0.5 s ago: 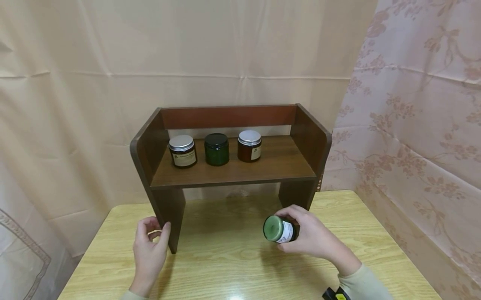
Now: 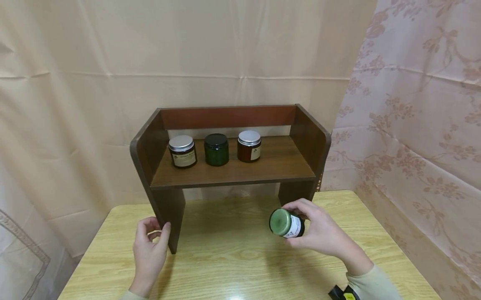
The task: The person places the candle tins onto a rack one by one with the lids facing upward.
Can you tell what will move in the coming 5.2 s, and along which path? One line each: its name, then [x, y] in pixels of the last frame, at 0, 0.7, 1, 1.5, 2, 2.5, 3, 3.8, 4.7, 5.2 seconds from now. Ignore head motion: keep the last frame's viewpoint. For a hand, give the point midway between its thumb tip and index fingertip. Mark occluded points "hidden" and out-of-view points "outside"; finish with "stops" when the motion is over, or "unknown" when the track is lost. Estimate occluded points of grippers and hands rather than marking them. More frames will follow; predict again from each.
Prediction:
green candle jar with black lid and white label: [286, 223] [292, 220] [292, 221] [295, 217] [298, 208] [298, 200] [289, 176] [279, 149] stops
right hand: [284, 226] [292, 222] [292, 221] [293, 217] [298, 206] [300, 198] [289, 173] [278, 145] [278, 139] [278, 141]

